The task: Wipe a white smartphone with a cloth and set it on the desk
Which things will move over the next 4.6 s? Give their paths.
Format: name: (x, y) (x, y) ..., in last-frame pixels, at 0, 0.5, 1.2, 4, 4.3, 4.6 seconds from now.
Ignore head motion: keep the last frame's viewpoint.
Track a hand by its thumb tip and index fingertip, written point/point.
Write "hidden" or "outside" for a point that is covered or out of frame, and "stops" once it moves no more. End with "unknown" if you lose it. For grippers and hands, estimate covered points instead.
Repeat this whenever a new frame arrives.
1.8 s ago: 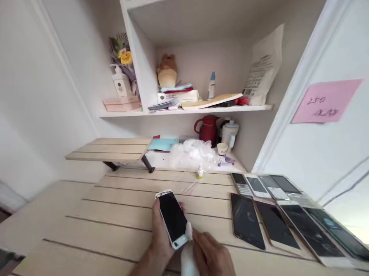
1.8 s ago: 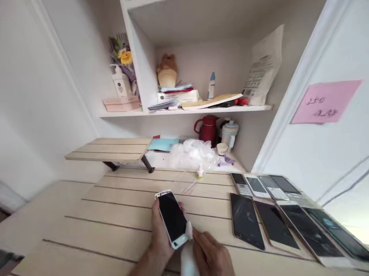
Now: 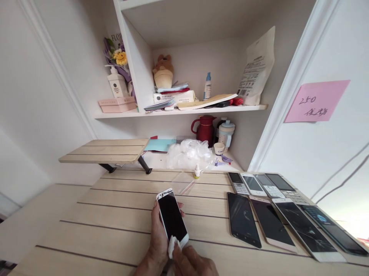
white smartphone: (172, 219) (175, 221) (178, 221) (185, 240) (181, 235) (175, 228)
white cloth: (172, 249) (171, 249) (169, 249) (184, 241) (182, 245) (177, 255)
left hand: (161, 201)/(180, 205) (162, 201)/(182, 206) (172, 200)/(187, 209) (190, 212)/(191, 221) (184, 207)/(181, 216) (174, 200)/(173, 200)

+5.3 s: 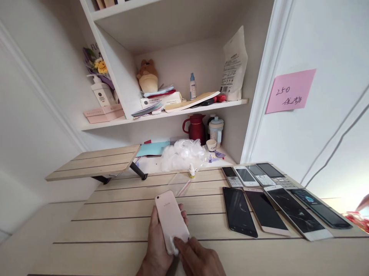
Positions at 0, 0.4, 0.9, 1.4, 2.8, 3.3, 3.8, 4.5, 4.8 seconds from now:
white smartphone: (172, 222) (176, 223) (174, 221) (175, 222) (182, 221) (188, 226) (195, 229) (187, 246) (189, 245)
white cloth: (175, 245) (172, 251) (173, 247) (175, 244) (178, 229) (185, 236) (193, 244) (203, 233) (203, 235)
left hand: (163, 205)/(176, 204) (168, 210)/(180, 209) (165, 206)/(180, 208) (167, 206)/(184, 209) (176, 209)/(189, 211) (184, 212)/(193, 215) (181, 218)/(187, 213) (201, 273)/(202, 236) (205, 275)/(207, 233)
right hand: (185, 253)/(176, 240) (183, 254)/(176, 251) unknown

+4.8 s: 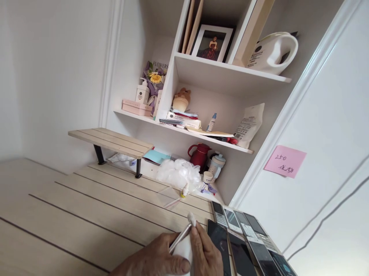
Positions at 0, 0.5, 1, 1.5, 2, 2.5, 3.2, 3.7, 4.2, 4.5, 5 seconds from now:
white smartphone: (179, 240) (181, 242) (180, 245) (181, 244) (181, 241) (182, 240) (183, 237) (181, 235) (174, 233) (178, 236) (177, 236)
white cloth: (184, 247) (187, 249) (186, 249) (187, 250) (187, 249) (188, 248) (189, 250) (181, 254) (167, 249) (170, 248) (170, 245)
left hand: (191, 267)/(196, 239) outside/(205, 245) outside/(203, 241) outside/(200, 239) outside/(199, 237) (196, 275)/(200, 242) outside/(195, 236) (190, 268)/(191, 239) (171, 241)/(171, 234) (179, 234)/(181, 236) (171, 233)/(172, 228)
right hand: (194, 232)/(190, 223) (196, 231)/(191, 223) (196, 235)/(191, 224) (199, 234)/(191, 225) (196, 229)/(190, 226) (198, 227)/(191, 224) (193, 228)/(188, 230) (189, 229)/(185, 238) (179, 239)/(174, 240) (181, 242)/(174, 238) (179, 245)/(172, 233)

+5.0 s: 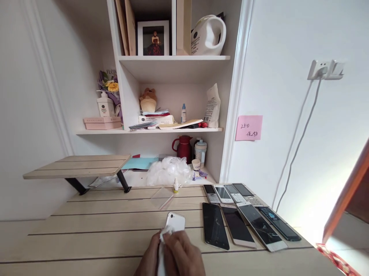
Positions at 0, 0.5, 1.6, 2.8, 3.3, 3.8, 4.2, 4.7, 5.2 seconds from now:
white smartphone: (171, 236) (165, 245) (171, 249) (169, 251) (167, 250) (165, 249) (164, 249) (169, 252) (169, 250)
white cloth: (163, 249) (174, 253) (179, 255) (178, 258) (178, 260) (183, 262) (172, 261) (175, 265) (178, 264)
left hand: (164, 236)/(166, 231) (169, 234)/(173, 234) (176, 254)/(177, 245) (174, 254)/(177, 245) unknown
right hand: (171, 245)/(163, 236) (178, 237)/(171, 227) (188, 227)/(180, 218) (187, 225)/(181, 224) (189, 223)/(183, 223) (193, 223)/(187, 217) (177, 237)/(175, 218) (185, 231)/(178, 213) (187, 230)/(180, 215)

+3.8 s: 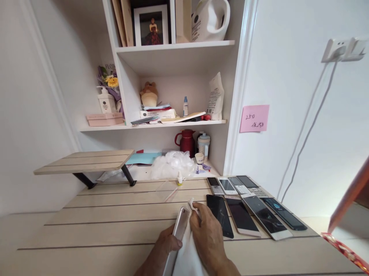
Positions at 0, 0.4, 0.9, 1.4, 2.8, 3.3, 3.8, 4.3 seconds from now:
white smartphone: (171, 238) (170, 238) (175, 241) (175, 238) (175, 239) (174, 240) (174, 240) (168, 252)
white cloth: (188, 249) (178, 249) (181, 252) (183, 251) (184, 250) (186, 248) (179, 250) (176, 258)
right hand: (197, 213)/(191, 209) (182, 226)/(179, 210) (189, 222)/(182, 205) (191, 220)/(184, 206) (191, 221)/(185, 209) (189, 214)/(183, 213) (188, 224)/(183, 206) (185, 234)/(177, 220)

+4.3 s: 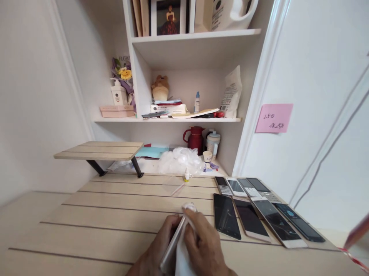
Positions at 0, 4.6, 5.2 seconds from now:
white cloth: (183, 249) (173, 258) (182, 255)
right hand: (192, 228)/(185, 213) (183, 239)/(173, 221) (192, 225)/(188, 207)

